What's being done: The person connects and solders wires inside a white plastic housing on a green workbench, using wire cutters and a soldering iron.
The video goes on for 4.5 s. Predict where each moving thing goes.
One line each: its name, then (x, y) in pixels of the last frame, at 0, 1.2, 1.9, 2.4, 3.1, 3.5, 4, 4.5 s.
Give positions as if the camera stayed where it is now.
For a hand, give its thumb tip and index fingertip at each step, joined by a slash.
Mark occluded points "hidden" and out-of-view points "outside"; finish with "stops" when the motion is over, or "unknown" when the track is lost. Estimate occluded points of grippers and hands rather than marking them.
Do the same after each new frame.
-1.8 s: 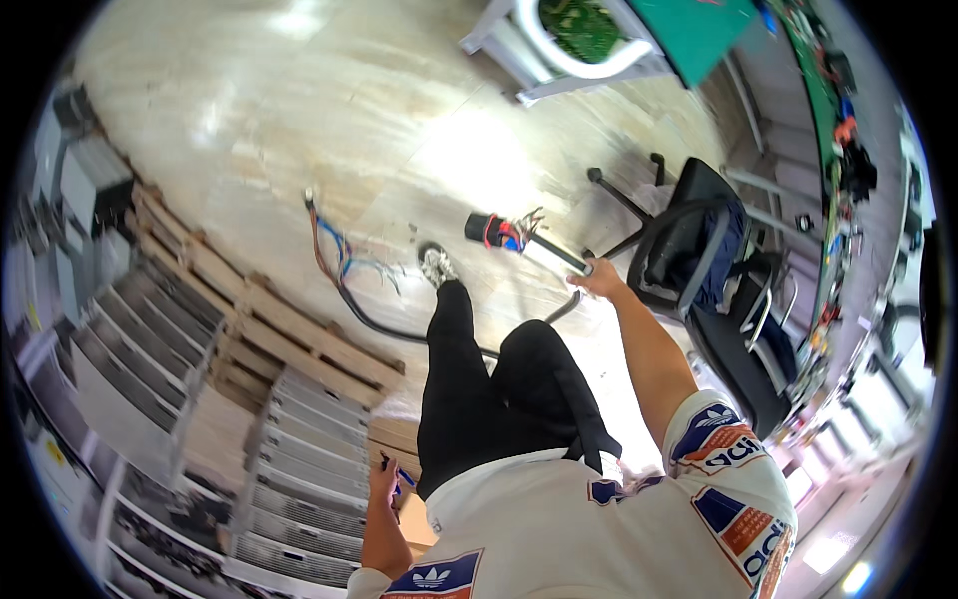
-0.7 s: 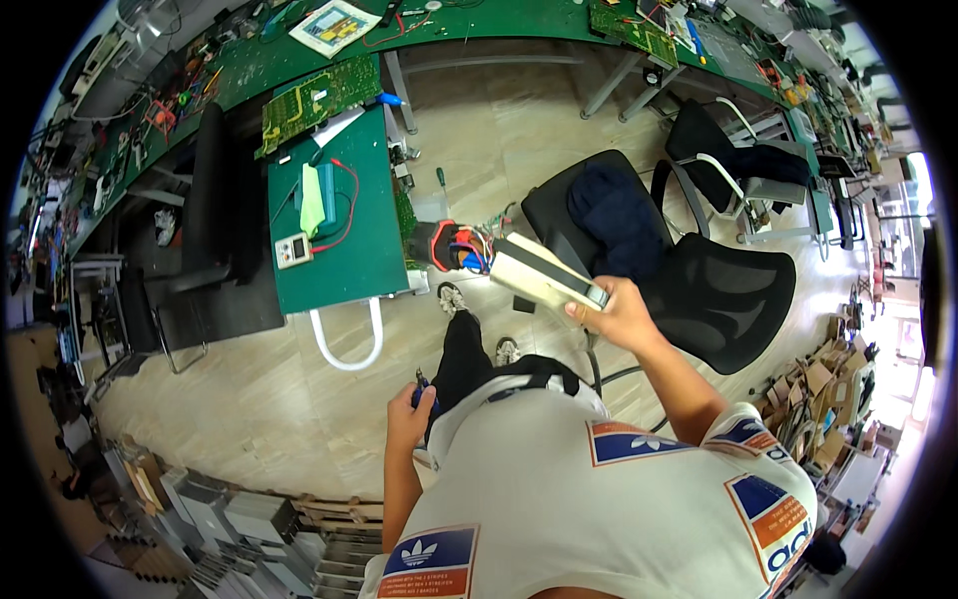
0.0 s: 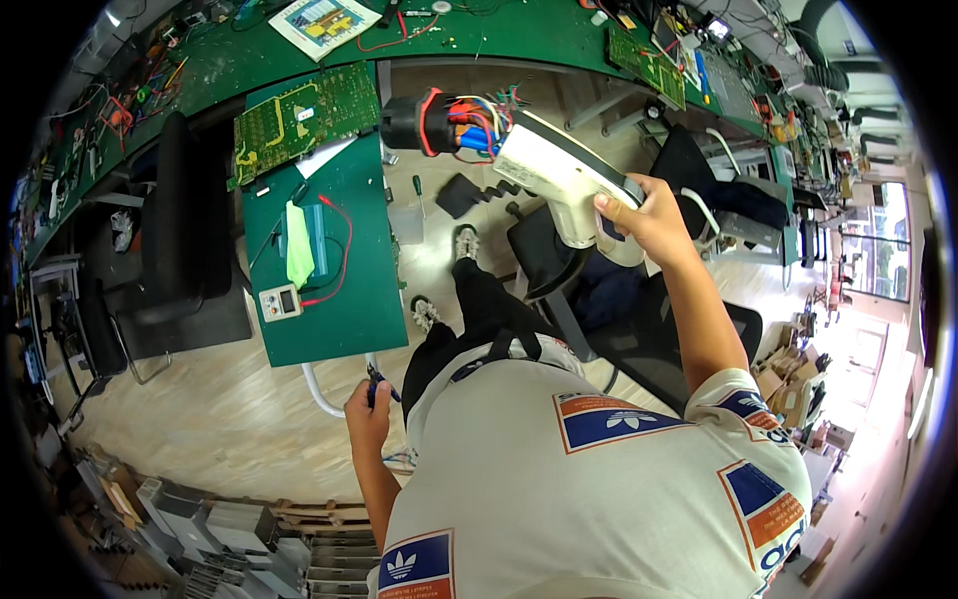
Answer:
white charging gun housing with wires and black cable: (557, 168) (604, 80) outside outside outside outside (668, 6) (667, 16)
blue-handled wire cutters: (374, 383) (426, 45) (370, 5) outside stops
left hand: (384, 383)/(383, 400) (428, 51)/(424, 57) (371, 12)/(362, 12) (434, 11)/(428, 18) (535, 20)/(533, 25) outside outside outside
right hand: (596, 201)/(606, 205) (634, 99)/(638, 107) outside outside outside/(621, 8) (621, 0)/(631, 16) (673, 42)/(673, 52) (681, 57)/(683, 65)

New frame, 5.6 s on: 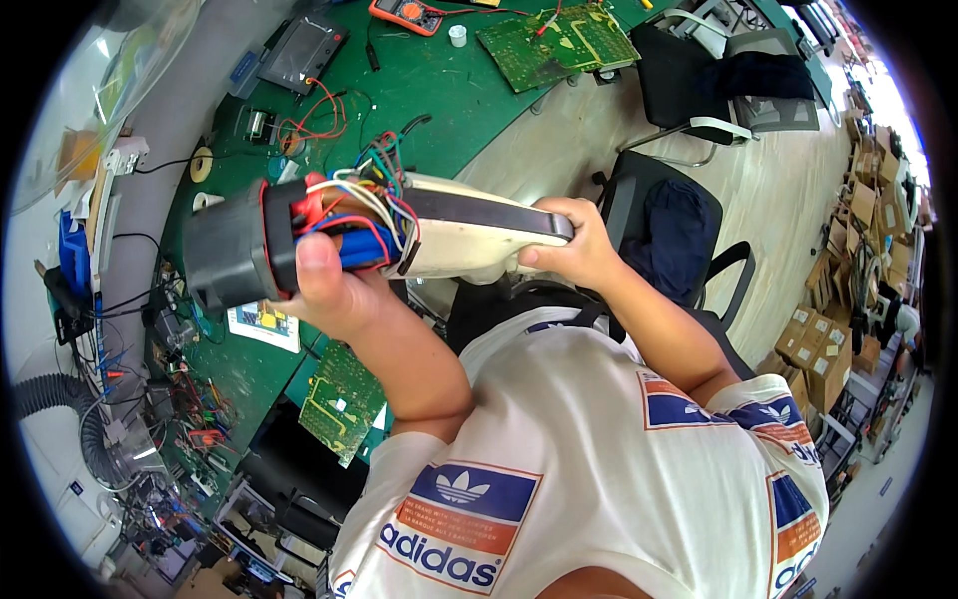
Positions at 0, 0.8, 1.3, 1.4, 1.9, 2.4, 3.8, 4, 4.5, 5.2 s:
white charging gun housing with wires and black cable: (457, 232) (332, 166) (155, 250) (100, 321) (223, 186) (341, 82) (454, 118) (457, 116) (466, 103) (471, 129)
left hand: (312, 241)/(256, 197) (91, 256)/(89, 209) unknown
right hand: (513, 262)/(521, 236) (471, 280)/(474, 268) (388, 238)/(388, 229) (360, 249)/(361, 238) (446, 213)/(452, 204) (492, 172)/(503, 170) (513, 147)/(521, 134) (521, 144)/(528, 129) (525, 135)/(533, 130) (532, 138)/(539, 128)

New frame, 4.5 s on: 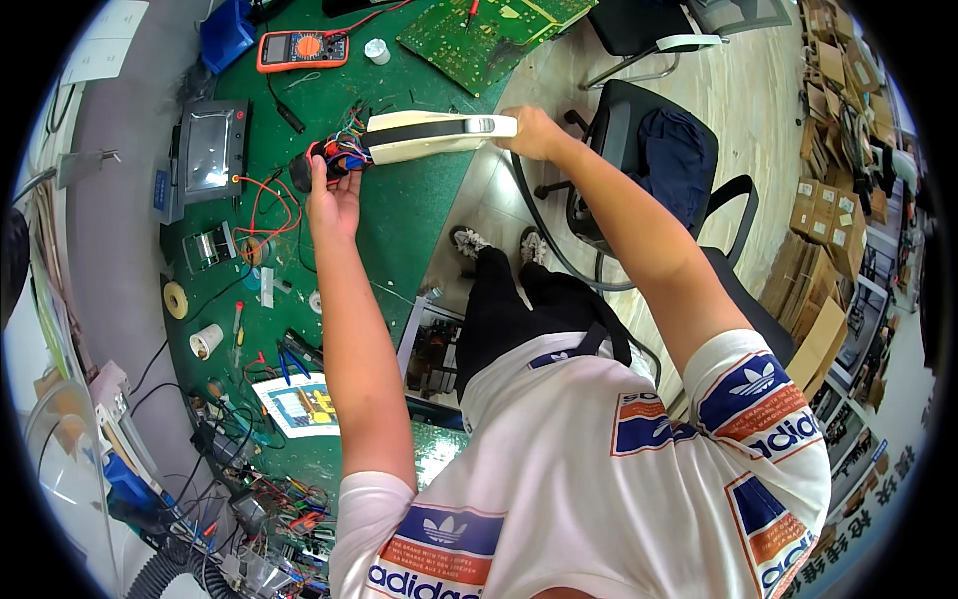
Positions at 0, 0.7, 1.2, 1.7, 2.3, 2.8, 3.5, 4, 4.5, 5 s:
white charging gun housing with wires and black cable: (415, 135) (432, 161) (435, 164) (437, 173) (440, 169) (447, 169) (441, 174) stops
left hand: (314, 161)/(327, 156) (351, 219)/(369, 208) (362, 228)/(386, 216) (368, 241)/(390, 228) (383, 242)/(388, 234) (399, 249)/(353, 252) (373, 189)/(374, 178) (344, 244)/(331, 235) (410, 252)/(386, 240) (425, 252)/(429, 243)
right hand: (496, 145)/(500, 132) (504, 144)/(507, 128) (496, 143)/(498, 122) (490, 155)/(491, 131) (489, 143)/(488, 129) (489, 139)/(493, 124) (489, 140)/(492, 123) (489, 139)/(489, 126) (488, 139)/(484, 126) (486, 140)/(482, 123)

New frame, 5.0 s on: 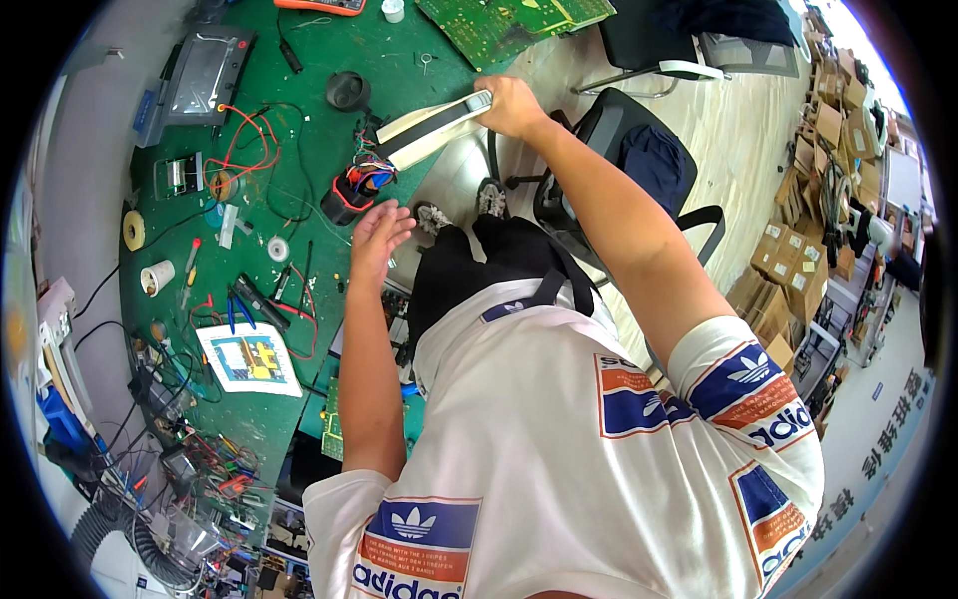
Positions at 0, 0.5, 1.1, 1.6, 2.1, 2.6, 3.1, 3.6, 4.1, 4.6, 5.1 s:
white charging gun housing with wires and black cable: (419, 132) (414, 138) (411, 122) (449, 127) (328, 216) (220, 351) (191, 462) outside hidden hidden hidden
left hand: (393, 209)/(398, 203) (454, 165)/(438, 154) (453, 123)/(461, 85) (457, 121)/(463, 95) (438, 203)/(459, 130) (432, 442)/(205, 268) (184, 521)/(105, 472) unknown
right hand: (476, 111)/(476, 95) (474, 114)/(475, 100) (458, 113)/(465, 97) (490, 142)/(531, 109) (482, 163)/(506, 158) (493, 160)/(503, 169) (519, 121)/(521, 123) (496, 82)/(497, 74) outside unknown

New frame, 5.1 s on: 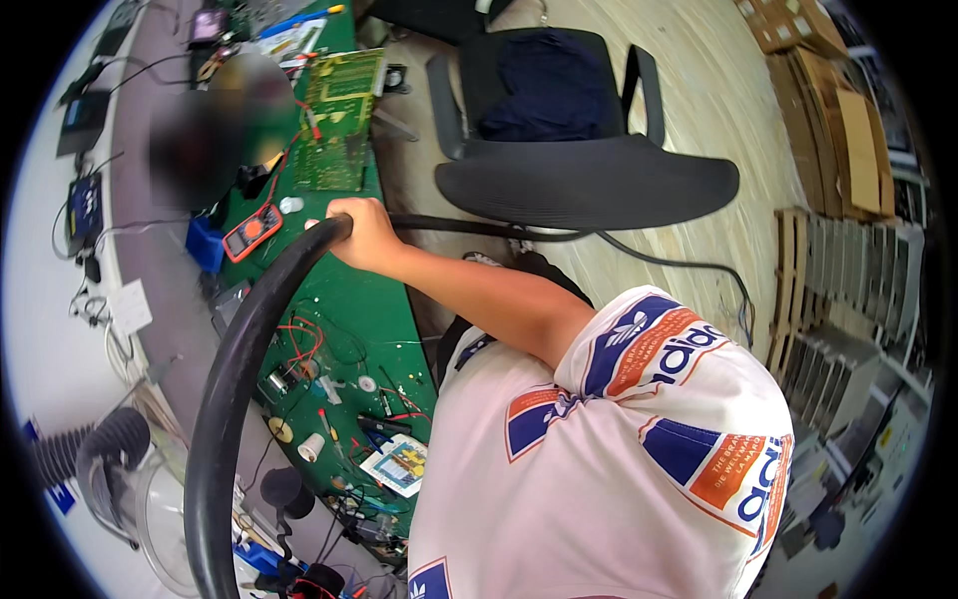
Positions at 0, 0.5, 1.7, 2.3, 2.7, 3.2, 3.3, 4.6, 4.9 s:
white charging gun housing with wires and black cable: (225, 584) (252, 544) (341, 478) (341, 329) (311, 316) (344, 317) (342, 314) (390, 283) (414, 279)
left hand: outside (220, 566)/(210, 574) (296, 499)/(261, 476) (334, 321)/(308, 292) (334, 289)/(319, 272) (362, 276)/(345, 264) (360, 278)/(339, 269) (342, 330)/(342, 332) (337, 330)/(322, 326)
right hand: (307, 226)/(342, 230) (387, 214)/(406, 216) (402, 244)/(410, 230) (408, 221)/(391, 195) (360, 253)/(338, 244) (377, 270)/(362, 263) (374, 259)/(361, 255) (440, 278)/(423, 259) (453, 277)/(433, 262)

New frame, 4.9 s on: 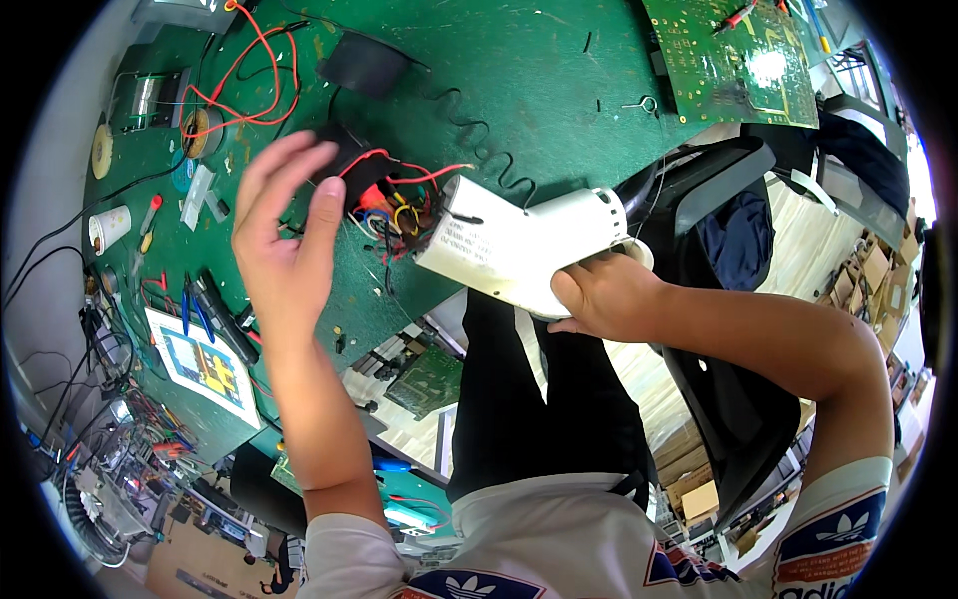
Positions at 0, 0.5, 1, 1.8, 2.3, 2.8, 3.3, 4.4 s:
white charging gun housing with wires and black cable: (509, 247) (527, 292) (530, 293) (523, 287) (531, 281) stops
left hand: (342, 185)/(328, 140) (392, 220)/(403, 193) (420, 237)/(436, 188) (435, 226)/(426, 215) (443, 219)/(432, 204) (429, 229)/(436, 210) (421, 223)/(418, 213) (426, 238)/(424, 218)
right hand: (559, 330)/(570, 286) (585, 320)/(582, 304) (584, 318)/(582, 305) (584, 318)/(583, 306) (593, 315)/(588, 302) (597, 322)/(599, 306) (579, 312)/(589, 300) (462, 229)/(470, 233)

